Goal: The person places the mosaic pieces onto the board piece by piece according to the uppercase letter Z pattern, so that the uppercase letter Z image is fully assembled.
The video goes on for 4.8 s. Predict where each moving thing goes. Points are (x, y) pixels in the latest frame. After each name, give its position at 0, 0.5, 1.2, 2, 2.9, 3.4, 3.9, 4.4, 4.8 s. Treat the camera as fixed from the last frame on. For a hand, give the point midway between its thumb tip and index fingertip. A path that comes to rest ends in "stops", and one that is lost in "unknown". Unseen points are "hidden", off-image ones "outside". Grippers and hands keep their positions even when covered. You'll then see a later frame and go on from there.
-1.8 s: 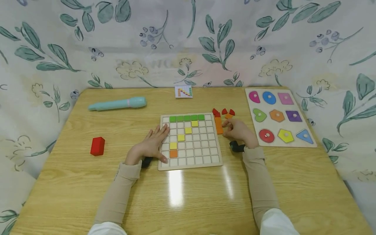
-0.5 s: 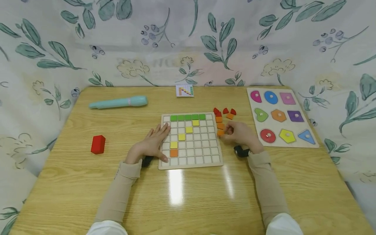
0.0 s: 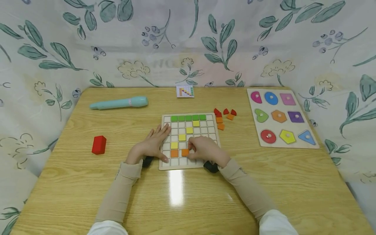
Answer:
orange square tile: (221, 127) (221, 127) (221, 126) (216, 128) (191, 153) stops
orange square tile: (219, 120) (219, 120) (219, 120) (219, 120) (219, 120) (219, 120) (219, 120) (219, 122) (221, 128)
right hand: (185, 154) (182, 154) (212, 127) (213, 131) (189, 154) (210, 121) (216, 120) (217, 124) (218, 129)

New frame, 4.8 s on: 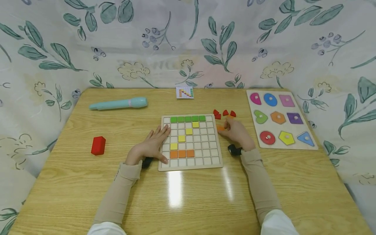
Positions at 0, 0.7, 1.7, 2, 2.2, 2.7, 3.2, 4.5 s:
orange square tile: (220, 129) (209, 147) (197, 153) stops
orange square tile: (229, 117) (229, 117) (229, 117) (229, 117) (229, 117) (229, 118) (229, 118) (208, 151)
right hand: (218, 130) (207, 149) (197, 155) (195, 154) (190, 153) (216, 122) (226, 119) (205, 153)

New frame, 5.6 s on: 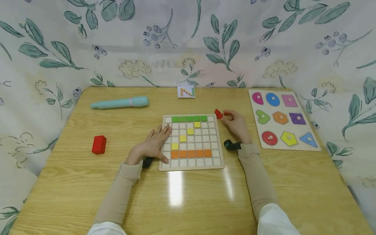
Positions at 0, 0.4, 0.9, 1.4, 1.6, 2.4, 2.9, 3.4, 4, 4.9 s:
red quarter-circle tile: (220, 116) (220, 118) (222, 122) (216, 120) (214, 119) (204, 125) stops
right hand: (219, 115) (217, 117) (217, 123) (214, 118) (212, 118) (200, 122) (212, 111) (215, 114) stops

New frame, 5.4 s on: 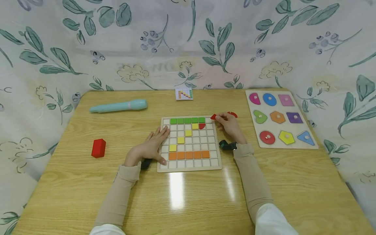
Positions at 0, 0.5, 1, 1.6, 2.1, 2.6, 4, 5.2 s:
red quarter-circle tile: (214, 117) (198, 132) stops
red quarter-circle tile: (224, 114) (224, 114) (224, 114) (224, 114) (224, 114) (224, 114) (221, 117) (218, 117)
red quarter-circle tile: (234, 115) (234, 115) (234, 115) (234, 115) (234, 115) (235, 120) (228, 139) (228, 139)
right hand: (212, 118) (195, 129) (192, 131) (211, 113) (232, 112) (227, 119) (217, 118) (214, 116)

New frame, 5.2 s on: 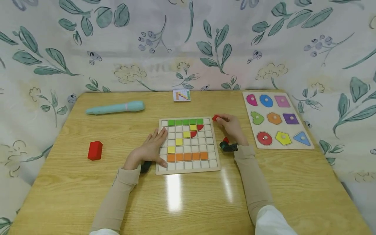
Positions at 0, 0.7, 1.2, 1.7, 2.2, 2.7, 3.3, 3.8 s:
red quarter-circle tile: (216, 118) (186, 141) stops
red quarter-circle tile: (226, 140) (226, 140) (226, 140) (226, 140) (228, 138) (230, 134) (230, 124) (187, 136)
right hand: (212, 117) (183, 140) (182, 138) (216, 131) (222, 140) (224, 133) (227, 123) (186, 134)

